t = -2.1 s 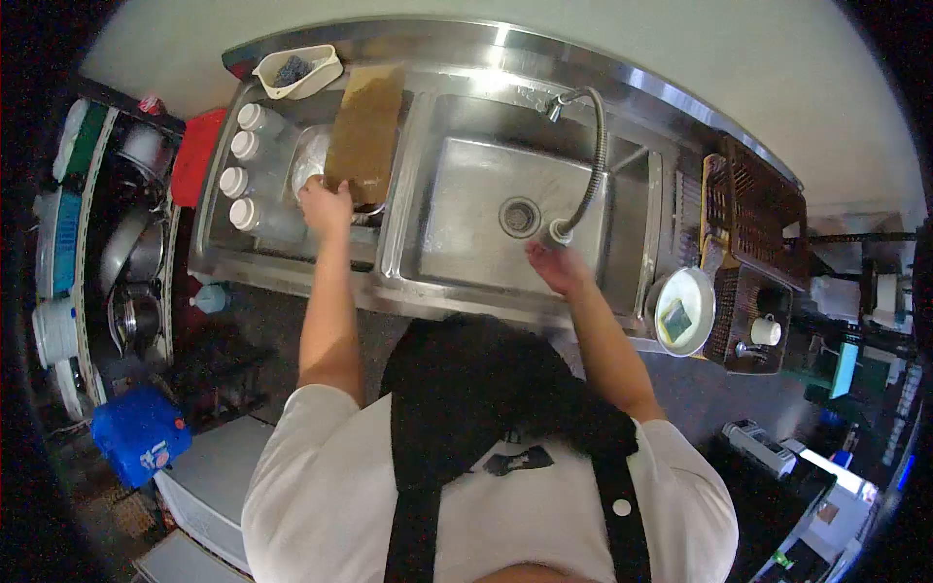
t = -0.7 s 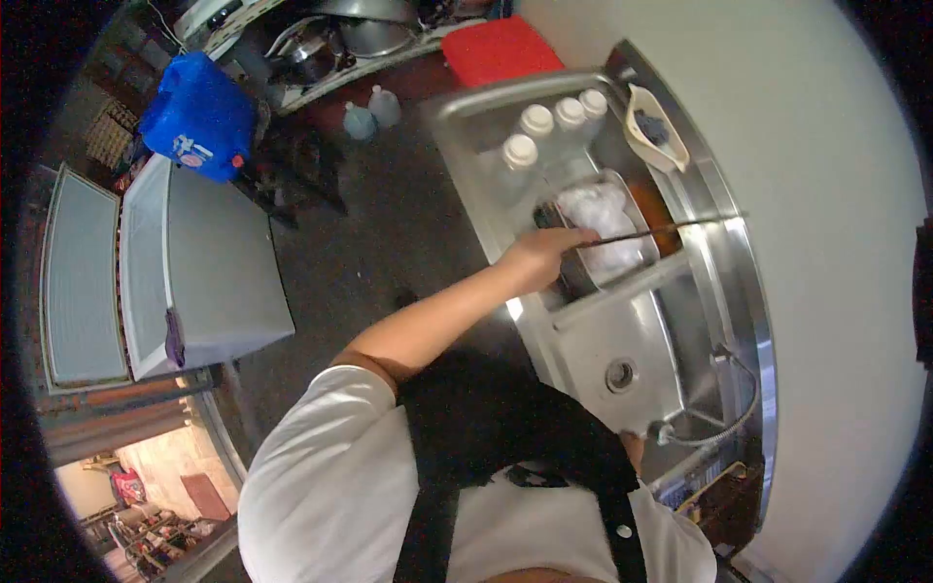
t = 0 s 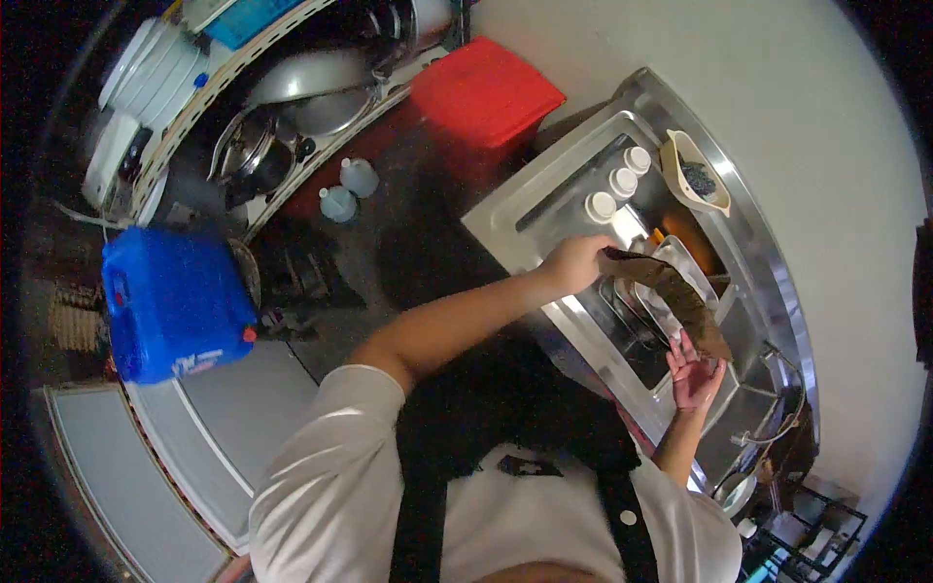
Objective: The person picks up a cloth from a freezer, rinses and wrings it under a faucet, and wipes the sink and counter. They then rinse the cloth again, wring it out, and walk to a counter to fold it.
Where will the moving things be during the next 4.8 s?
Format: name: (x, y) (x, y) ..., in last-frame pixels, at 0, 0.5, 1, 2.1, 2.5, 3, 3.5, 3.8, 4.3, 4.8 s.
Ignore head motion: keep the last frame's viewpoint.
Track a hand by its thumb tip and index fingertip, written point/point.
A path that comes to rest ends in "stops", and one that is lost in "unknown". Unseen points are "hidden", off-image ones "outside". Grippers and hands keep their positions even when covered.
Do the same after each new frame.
brown cardboard sheet: (674, 291) (679, 172) (657, 151) (521, 135) (478, 135) hidden hidden hidden hidden hidden
chrome faucet handle: (767, 353) (767, 353) (767, 353) (767, 353) (767, 353) (767, 353) (770, 360) (771, 365) (760, 332) hidden
left hand: (596, 252)/(616, 244) (621, 242)/(645, 228) (623, 213)/(647, 205) (518, 90)/(526, 90) (599, 288)/(611, 298) (656, 421)/(660, 428) (750, 363)/(744, 357) (772, 380)/(765, 376) (764, 349)/(760, 335) (751, 425)/(750, 414)
right hand: (725, 352)/(701, 326) (637, 270)/(648, 261) (639, 269)/(649, 267) (457, 347)/(463, 355) (325, 423)/(325, 423) (379, 442)/(378, 441) (507, 529)/(509, 527) (525, 551)/(523, 547) (619, 575)/(621, 574) (490, 541)/(487, 543)

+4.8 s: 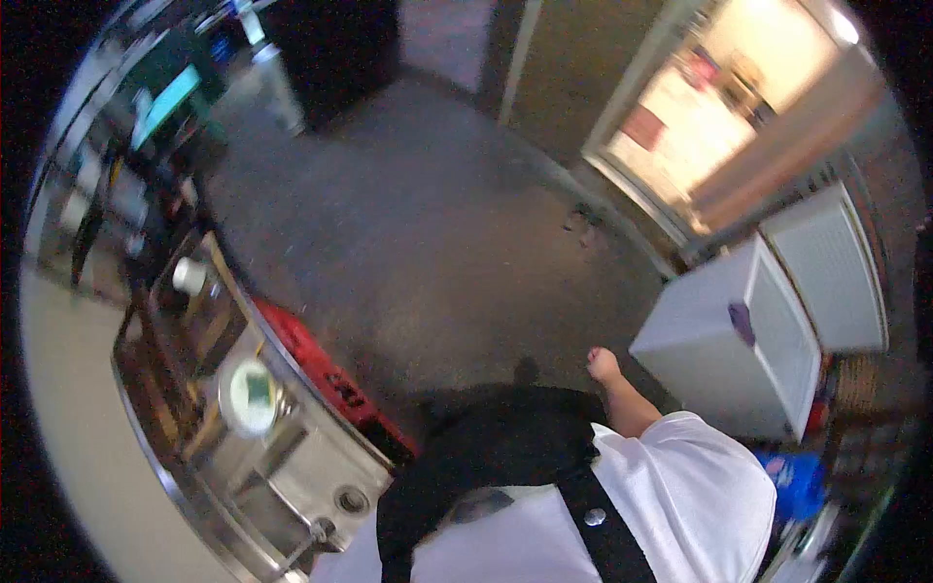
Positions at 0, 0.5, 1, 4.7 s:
purple cloth: (742, 322) (742, 322) (740, 321) (323, 533)
left hand: (289, 515)/(291, 519) (473, 380)/(470, 385) (504, 329)/(503, 338) unknown
right hand: (588, 364)/(588, 358) (681, 399)/(681, 390) (749, 320)/(760, 311) (306, 566)/(288, 566)

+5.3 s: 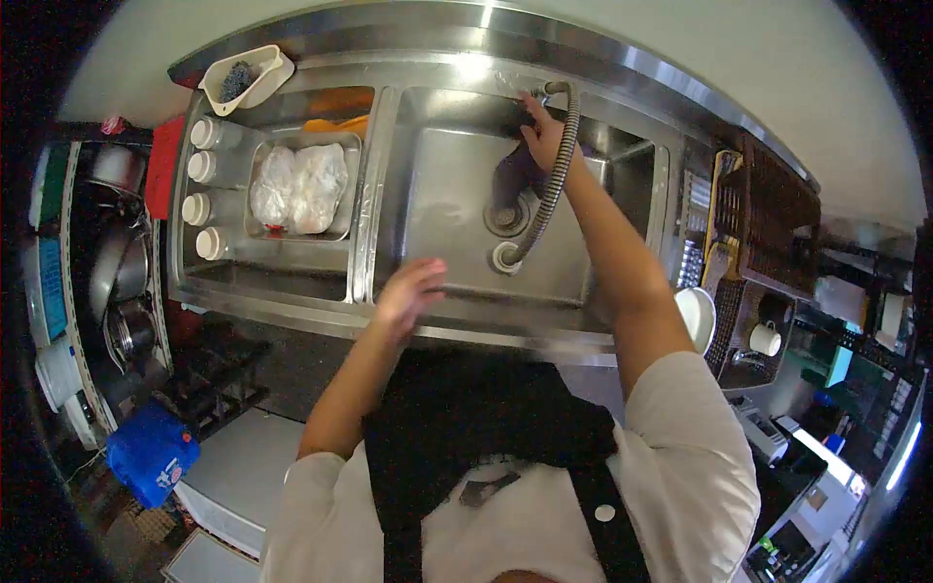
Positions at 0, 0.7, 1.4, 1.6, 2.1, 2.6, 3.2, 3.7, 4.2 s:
purple cloth: (516, 175) (497, 243) (495, 265) (475, 255) (520, 263) (518, 250) (464, 259) (501, 271) (520, 282)
left hand: (431, 261)/(438, 257) (463, 232)/(471, 235) (498, 255)/(509, 254) (446, 216)/(484, 229) (510, 233)/(509, 237) (500, 247)/(505, 244) (475, 223)/(496, 237) (506, 239)/(508, 248) (457, 229)/(467, 193)
right hand: (534, 127)/(532, 103) (528, 253)/(525, 250) (505, 270)/(522, 239) (499, 254)/(510, 244) (505, 254)/(507, 234) (543, 251)/(554, 235) (467, 274)/(486, 257) (516, 235)/(517, 236) (508, 282)/(513, 279)

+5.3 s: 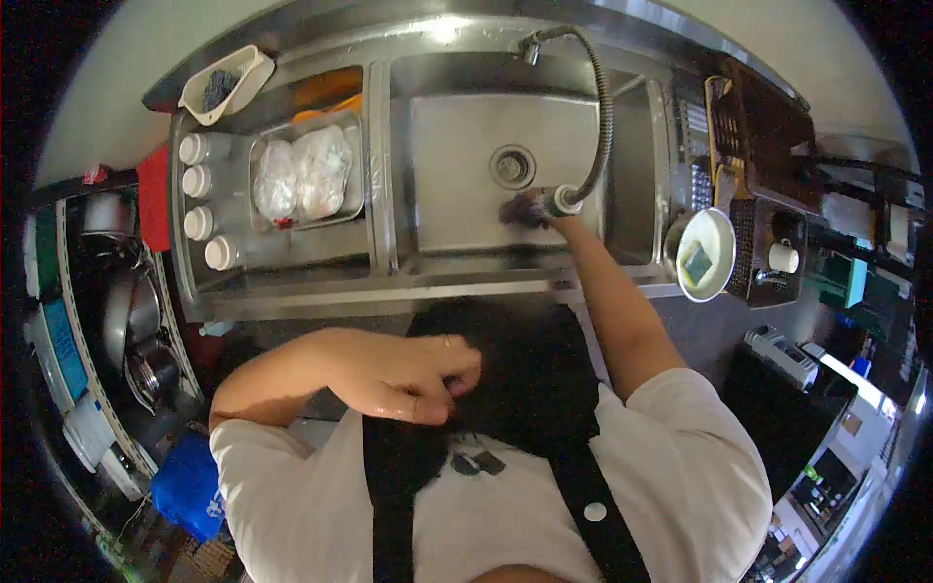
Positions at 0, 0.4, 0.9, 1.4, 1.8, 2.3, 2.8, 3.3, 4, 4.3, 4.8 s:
purple cloth: (525, 211) (521, 201) (537, 217) (560, 215) (530, 193) (547, 190) (537, 192) (493, 198) hidden hidden hidden
left hand: (437, 428)/(424, 415) (423, 420)/(405, 404) (519, 214)/(516, 189) (548, 202)/(550, 183) (509, 184)/(536, 174) (533, 166)/(545, 170) (524, 166)/(532, 162) (515, 203)/(502, 199) (474, 179)/(481, 184) (494, 225)/(487, 228) (538, 123)/(509, 92)
right hand: (530, 202)/(534, 196) (528, 178)/(529, 186) (536, 201)/(537, 197) (561, 222)/(567, 195) (542, 197)/(543, 176) (508, 72)/(512, 46) (559, 56)/(547, 53) (510, 165)/(488, 174) (437, 228)/(437, 219) (434, 249)/(431, 240) (459, 241)/(457, 239)

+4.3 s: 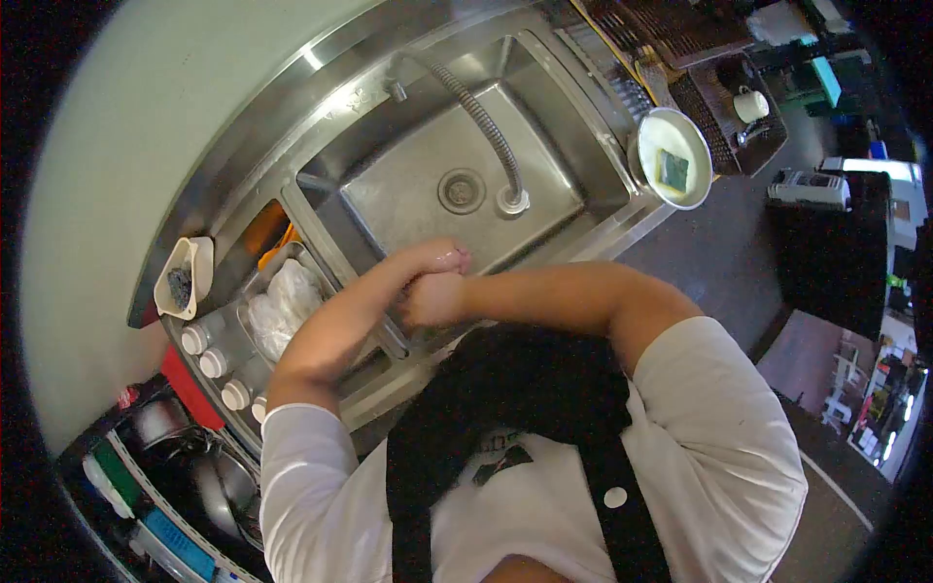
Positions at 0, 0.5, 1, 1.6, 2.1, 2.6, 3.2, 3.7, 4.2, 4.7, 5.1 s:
purple cloth: hidden hidden hidden (566, 241) (730, 240) (779, 216) (733, 234) (625, 294) (584, 268) (598, 230) (638, 238)
metal bowl with soapy sponge: (674, 157) (674, 157) (674, 157) (674, 157) (686, 163) (719, 186) (471, 267) (262, 214) (264, 192) stops
left hand: (465, 261)/(462, 266) (444, 147)/(403, 137) (417, 90)/(400, 97) (438, 181)/(438, 188) (666, 182)/(630, 155) (697, 192)/(674, 164) (401, 364)/(360, 289) (265, 254)/(253, 235) (263, 225)/(255, 216) (280, 239)/(250, 255) (618, 224)/(618, 201)
right hand: (425, 316)/(417, 310) (445, 293)/(443, 291) (469, 290)/(463, 285) (567, 260)/(568, 256) (744, 217)/(745, 219) (795, 202)/(797, 203) (759, 210)/(761, 212) (644, 263)/(640, 265) (607, 240)/(605, 230) (616, 192)/(614, 185) (646, 205)/(641, 192)

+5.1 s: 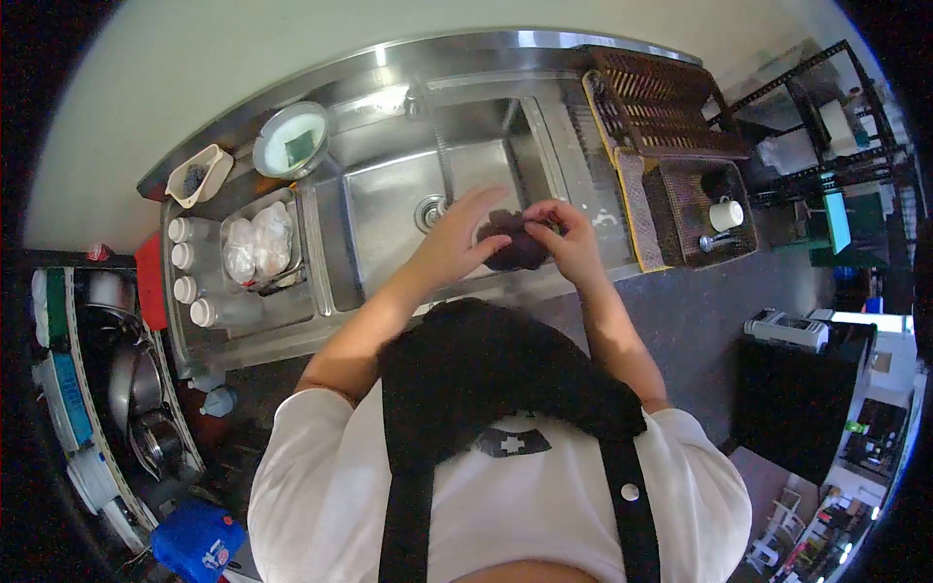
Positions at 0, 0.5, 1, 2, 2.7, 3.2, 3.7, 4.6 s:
purple cloth: (515, 242) (564, 231) (548, 185) (566, 259) (562, 270) (585, 215) (676, 315) (667, 264)
left hand: (495, 220)/(497, 200) (551, 213)/(537, 198) (540, 113)/(532, 100) (482, 294)/(477, 288) (436, 269)/(420, 253) (406, 196)/(406, 174) (638, 219)/(659, 227) (615, 269)/(634, 233)
right hand: (533, 222)/(531, 210) (580, 185)/(571, 171) (603, 184)/(603, 173) (617, 298)/(612, 289) (676, 227)/(684, 213) (722, 208)/(725, 196) (736, 227)/(733, 205) (695, 257)/(689, 226)

